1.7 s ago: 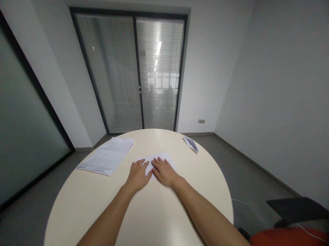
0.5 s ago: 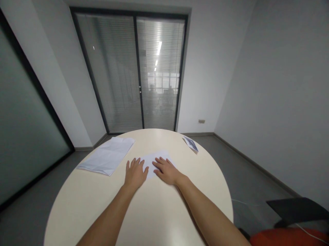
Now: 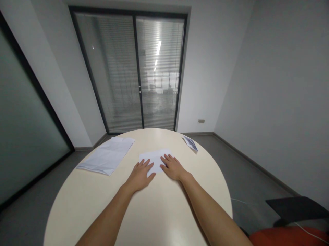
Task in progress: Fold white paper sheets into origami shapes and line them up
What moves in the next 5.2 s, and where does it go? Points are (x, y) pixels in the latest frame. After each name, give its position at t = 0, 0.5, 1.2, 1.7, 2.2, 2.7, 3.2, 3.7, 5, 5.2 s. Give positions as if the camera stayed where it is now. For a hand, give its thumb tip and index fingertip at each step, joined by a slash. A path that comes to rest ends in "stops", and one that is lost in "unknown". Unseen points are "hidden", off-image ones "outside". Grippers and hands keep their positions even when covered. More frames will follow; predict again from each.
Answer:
white folded paper sheet: (155, 163) (155, 163) (155, 161) (156, 158) (157, 157) (154, 163) (158, 169) (156, 172) (154, 167) (155, 166)
left hand: (154, 173)/(154, 164) (154, 172)/(153, 164) (154, 173)/(153, 166) (148, 163)/(150, 164) (144, 157)/(144, 158) (140, 154)/(140, 152) (148, 166)/(150, 161) (150, 170)/(152, 169) (149, 169)/(152, 162) (149, 169)/(150, 162)
right hand: (161, 166)/(161, 157) (158, 171)/(159, 159) (158, 171)/(156, 166) (163, 163)/(161, 164) (168, 158)/(168, 154) (170, 152)/(169, 152) (170, 156)/(170, 152) (158, 168)/(155, 164) (157, 169)/(155, 161) (161, 165)/(157, 162)

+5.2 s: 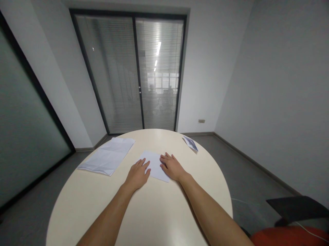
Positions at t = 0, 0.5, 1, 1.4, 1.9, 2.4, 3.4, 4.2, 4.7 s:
left hand: (149, 169)/(149, 162) (149, 169)/(149, 161) (152, 171)/(154, 165) (154, 174)/(154, 166) (154, 175)/(151, 164) (155, 176)/(156, 169) (154, 174)/(155, 174) (153, 171)/(155, 171) (152, 169)/(154, 169)
right hand: (160, 166)/(157, 162) (158, 169)/(155, 162) (157, 178)/(155, 165) (158, 180)/(155, 166) (163, 181)/(159, 167) (163, 180)/(159, 168) (160, 179)/(159, 168) (162, 166)/(163, 170) (163, 162)/(162, 166)

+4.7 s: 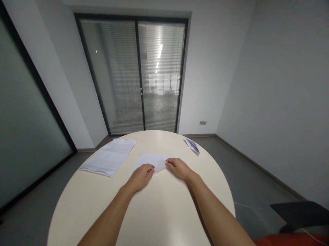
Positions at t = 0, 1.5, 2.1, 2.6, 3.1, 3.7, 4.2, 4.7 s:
white folded paper sheet: (154, 163) (154, 163) (154, 165) (154, 167) stops
left hand: (154, 170)/(156, 170) (152, 171)/(154, 165) (153, 174)/(155, 167) (155, 176)/(155, 168) (153, 175)/(155, 168) (156, 180)/(159, 172) (156, 180)/(159, 172) (155, 177)/(158, 169)
right hand: (165, 163)/(164, 167) (159, 172)/(157, 163) (162, 168)/(159, 165) (162, 169)/(162, 160) (158, 178)/(160, 161) (165, 165)/(165, 162) (166, 165)/(165, 161) (159, 178)/(160, 163)

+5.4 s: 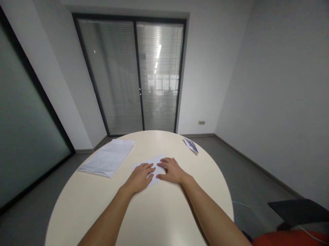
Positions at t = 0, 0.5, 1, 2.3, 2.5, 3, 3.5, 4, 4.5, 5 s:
left hand: (152, 175)/(156, 169) (157, 185)/(157, 169) (157, 190)/(159, 174) (148, 165)/(148, 170) (148, 168)/(148, 166) (148, 170)/(154, 167) (153, 172)/(154, 167) (152, 175)/(156, 167) (153, 177)/(156, 168) (151, 171)/(148, 164)
right hand: (157, 178)/(157, 165) (162, 170)/(159, 165) (163, 167)/(158, 167) (161, 169)/(161, 172) (162, 170)/(159, 168) (161, 172)/(158, 168) (159, 176)/(156, 172) (160, 177)/(157, 167) (158, 175)/(159, 162) (158, 175)/(159, 162)

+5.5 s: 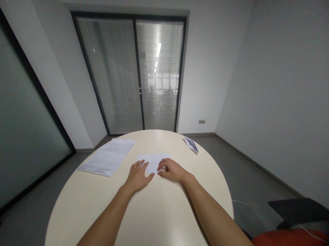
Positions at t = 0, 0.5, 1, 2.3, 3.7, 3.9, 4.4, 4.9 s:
white folded paper sheet: (153, 163) (155, 167) (156, 166) (155, 174) (155, 170) stops
left hand: (152, 173)/(148, 163) (155, 177)/(153, 166) (154, 178)/(157, 170) (151, 173)/(156, 170) (155, 176)/(156, 171) (155, 174)/(156, 171) (151, 167)/(151, 171) (146, 168)/(149, 163)
right hand: (159, 174)/(157, 171) (162, 168)/(161, 162) (163, 166)/(163, 160) (161, 170)/(157, 166) (165, 171)/(160, 169) (165, 168)/(161, 168) (165, 166)/(164, 168) (169, 162)/(165, 158)

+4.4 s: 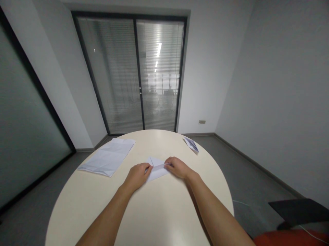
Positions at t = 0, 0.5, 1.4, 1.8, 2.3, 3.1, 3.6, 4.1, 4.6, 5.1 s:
left hand: (152, 167)/(152, 171) (147, 167)/(150, 163) (145, 167)/(147, 163) (153, 170)/(155, 163) (155, 172)/(151, 163) (153, 173)/(153, 163) (157, 173)/(159, 166) (153, 169)/(152, 163) (155, 172)/(153, 164) (157, 176)/(155, 166)
right hand: (165, 166)/(164, 167) (169, 161)/(166, 158) (157, 174)/(153, 166) (156, 176)/(154, 162) (160, 169)/(162, 158) (162, 167)/(162, 159) (161, 169)/(161, 164) (160, 170)/(158, 170) (162, 168)/(158, 168) (165, 167)/(160, 164)

